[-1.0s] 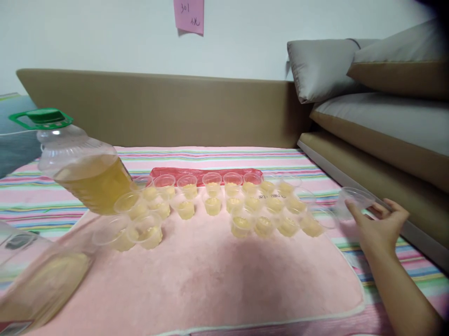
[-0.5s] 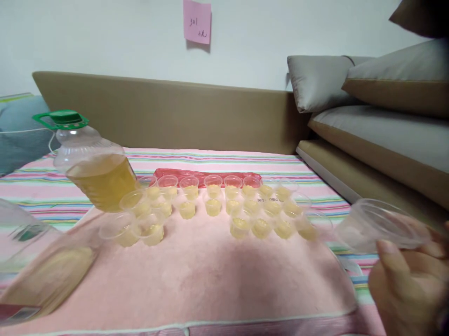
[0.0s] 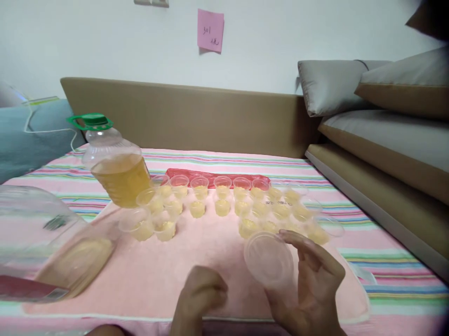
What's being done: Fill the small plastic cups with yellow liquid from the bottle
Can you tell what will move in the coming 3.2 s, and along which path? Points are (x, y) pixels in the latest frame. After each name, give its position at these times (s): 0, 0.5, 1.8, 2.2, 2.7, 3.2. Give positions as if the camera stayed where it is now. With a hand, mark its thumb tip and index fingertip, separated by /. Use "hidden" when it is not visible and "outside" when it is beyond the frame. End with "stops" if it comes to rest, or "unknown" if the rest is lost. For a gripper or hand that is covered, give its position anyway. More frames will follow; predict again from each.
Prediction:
stack of clear plastic cups: (269, 261) (238, 274) (234, 291) (245, 281) (329, 245) (364, 218)
empty clear plastic cup: hidden hidden (228, 289) (212, 270) (198, 253) (215, 243)
left hand: outside/(237, 299) (239, 306)/(215, 253) (222, 316)/(230, 270) (194, 290)/(192, 243) (198, 263)/(203, 229) (223, 255)/(229, 230)
right hand: (268, 274)/(295, 239) (247, 291)/(262, 268) (244, 301)/(244, 271) (257, 297)/(259, 256) (326, 259)/(378, 227) (363, 224)/(427, 215)

